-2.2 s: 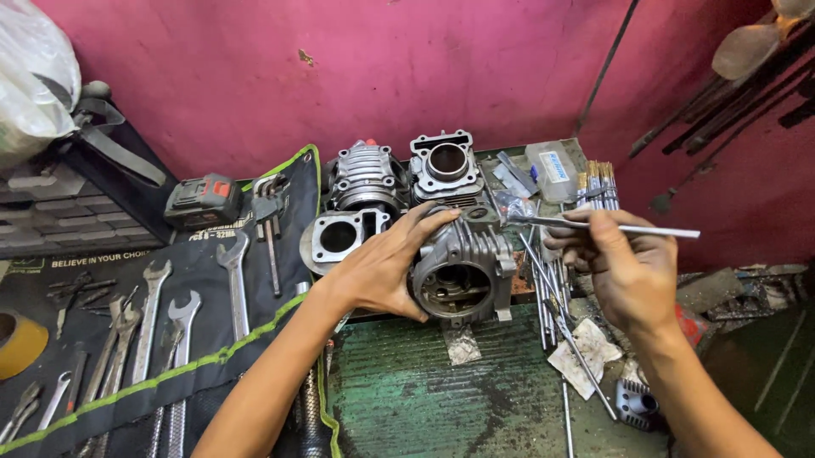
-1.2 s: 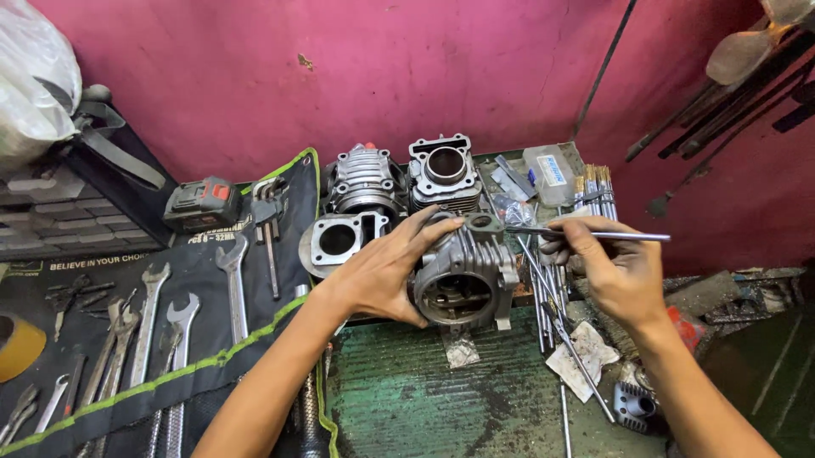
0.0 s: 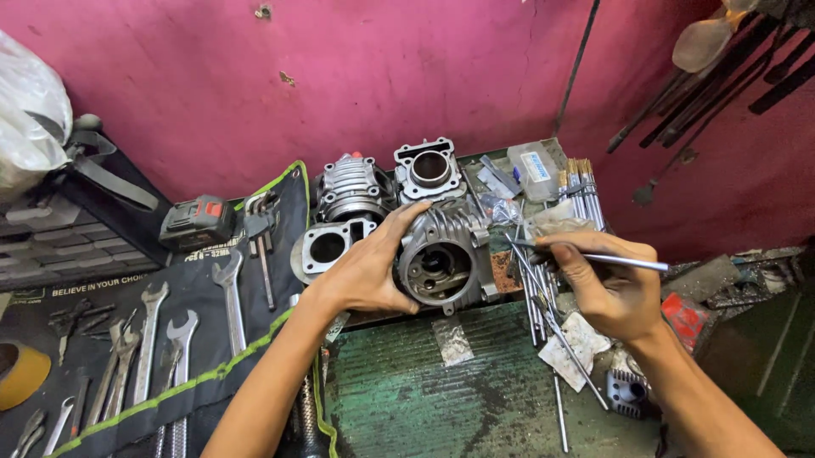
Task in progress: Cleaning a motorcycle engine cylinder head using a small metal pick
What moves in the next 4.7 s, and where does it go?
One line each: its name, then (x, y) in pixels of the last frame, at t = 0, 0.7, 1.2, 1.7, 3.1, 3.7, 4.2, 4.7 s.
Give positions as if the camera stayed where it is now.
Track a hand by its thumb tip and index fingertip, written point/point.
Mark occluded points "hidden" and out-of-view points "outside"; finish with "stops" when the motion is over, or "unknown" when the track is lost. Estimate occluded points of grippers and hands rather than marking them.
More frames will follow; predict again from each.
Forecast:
finned metal cylinder head: (443, 260) (426, 251) (432, 255) (444, 261) stops
long metal scraper pick: (588, 256) (546, 259) (576, 244) (547, 213) (548, 221) (549, 225) (542, 233) (539, 229)
left hand: (419, 314)/(434, 202) (417, 311)/(416, 191) (420, 308)/(421, 202) (438, 317)/(431, 204) (439, 309)/(426, 216) stops
right hand: (549, 242)/(538, 243) (518, 248)/(507, 245) (554, 231)/(541, 236) (524, 203)/(517, 219) (524, 215)/(517, 219) (523, 219)/(517, 219) (520, 228)/(514, 228) (518, 224)/(512, 225)

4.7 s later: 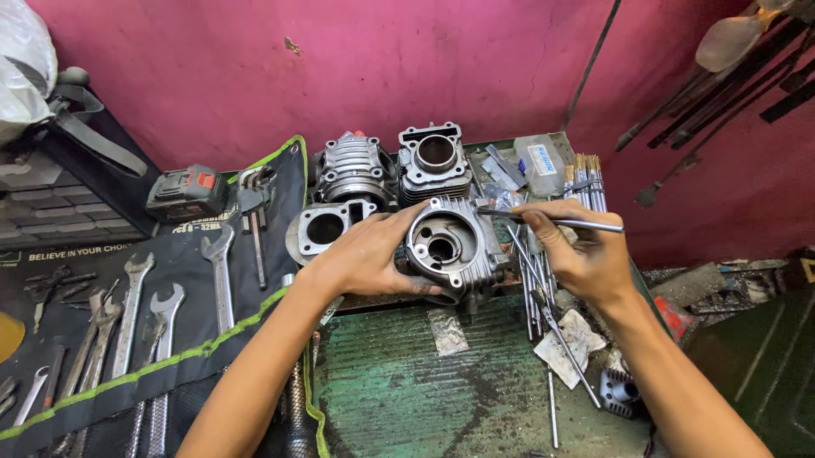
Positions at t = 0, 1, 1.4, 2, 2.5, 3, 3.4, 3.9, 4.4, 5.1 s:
long metal scraper pick: (550, 220) (550, 222) (556, 218) (551, 230) (558, 222) (556, 226) (569, 226) (569, 219) (572, 216) (580, 228)
right hand: (529, 215)/(522, 215) (528, 207)/(518, 209) (538, 205)/(528, 206) (527, 216)/(520, 224) (535, 216)/(523, 219) (525, 221)/(516, 222) (534, 222)/(520, 224) (539, 208)/(521, 218) (555, 209)/(537, 228) (564, 214)/(556, 240)

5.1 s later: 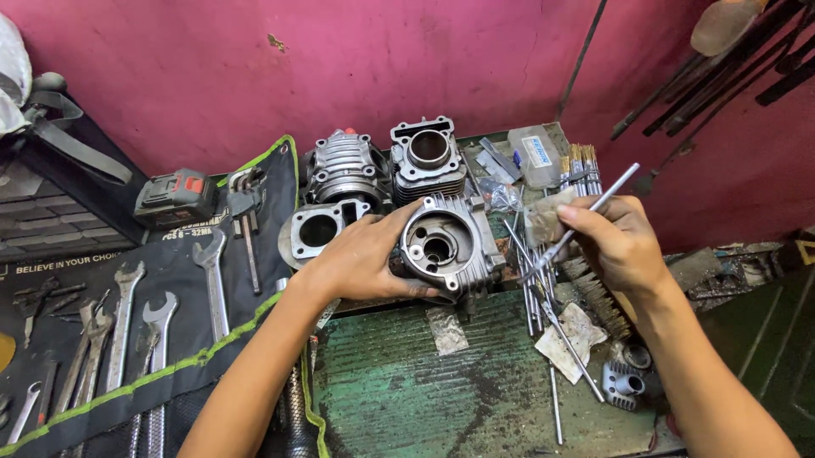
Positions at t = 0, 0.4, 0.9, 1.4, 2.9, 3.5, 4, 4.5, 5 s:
long metal scraper pick: (578, 223) (579, 221) (587, 225) (578, 234) (584, 234) (586, 235) (571, 260) (582, 277) (569, 280)
right hand: (561, 209)/(554, 235) (569, 210)/(552, 223) (570, 224)/(565, 235) (555, 231)/(542, 237) (560, 232)/(549, 235) (555, 234)/(540, 238) (543, 258)/(537, 260) (551, 276)/(538, 271) (534, 284)/(538, 289)

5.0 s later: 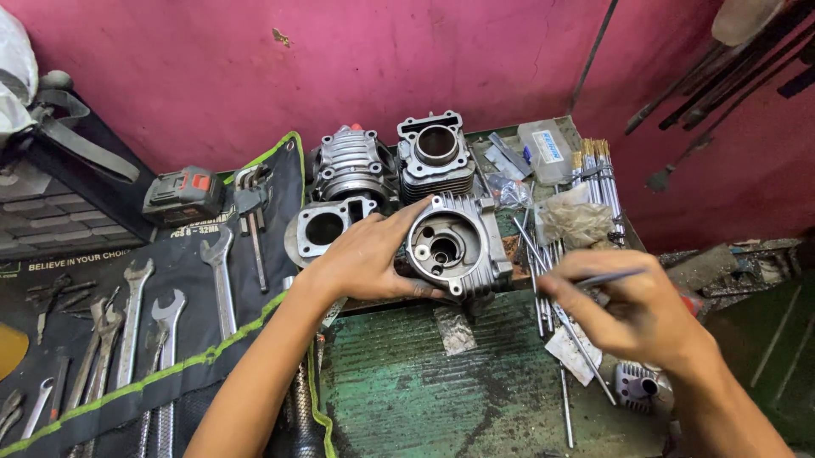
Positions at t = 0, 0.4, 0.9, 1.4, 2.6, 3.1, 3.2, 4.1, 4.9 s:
long metal scraper pick: (583, 282) (601, 240) (594, 237) (608, 240) (582, 286) (579, 302) (561, 286) (572, 283) (560, 284)
left hand: (439, 298)/(433, 194) (440, 298)/(434, 195) (440, 298)/(432, 196) (442, 297)/(433, 196) (440, 297)/(431, 196) (446, 289)/(429, 198) (446, 286)/(429, 195) stops
right hand: (547, 286)/(551, 291) (575, 239)/(572, 247) (566, 233)/(548, 238) (575, 232)/(555, 239) (550, 282)/(544, 278) (546, 301)/(540, 290) (535, 292)/(525, 273) (543, 286)/(531, 265) (527, 279)/(522, 274)

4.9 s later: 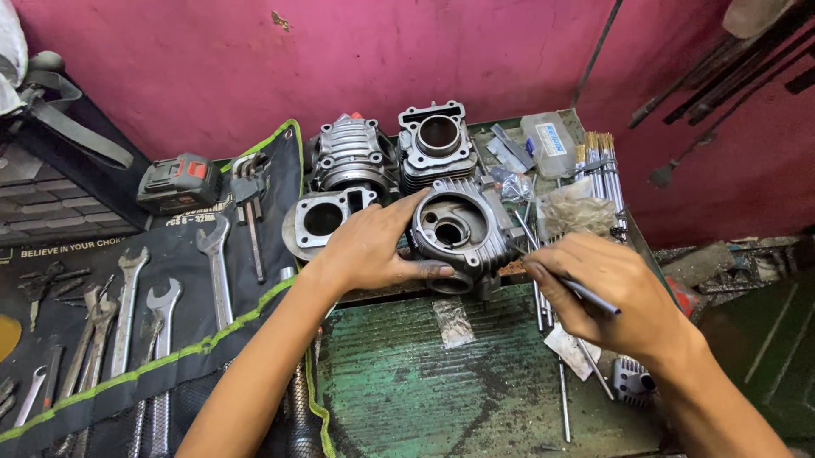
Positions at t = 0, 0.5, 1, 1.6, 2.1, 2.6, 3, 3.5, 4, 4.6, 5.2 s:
long metal scraper pick: (564, 279) (570, 276) (573, 277) (567, 273) (582, 280) (562, 282) (574, 283) (551, 278) (576, 274) (556, 288) (552, 278)
right hand: (531, 273)/(526, 268) (537, 270)/(527, 261) (544, 274)/(551, 286) (533, 271)/(520, 256) (552, 274)/(551, 284) (529, 271)/(515, 271) (534, 278)/(520, 286) (524, 270)/(507, 271) (535, 267)/(521, 275) (513, 274)/(501, 276) (524, 267)/(511, 270)

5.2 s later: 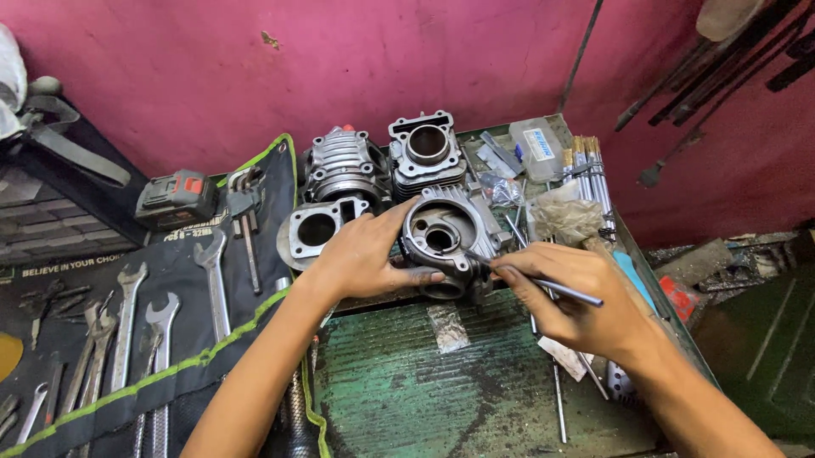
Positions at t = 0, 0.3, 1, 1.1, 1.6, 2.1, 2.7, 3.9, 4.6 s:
long metal scraper pick: (532, 279) (532, 282) (559, 270) (558, 271) (552, 276) (550, 271) (559, 275) (543, 269) (561, 279)
right hand: (505, 269)/(494, 273) (501, 271)/(487, 277) (522, 266)/(513, 281) (521, 261)/(507, 268) (523, 267)/(513, 282) (516, 258)/(507, 266) (530, 274)/(517, 263) (522, 265)/(514, 251) (529, 272)/(532, 267)

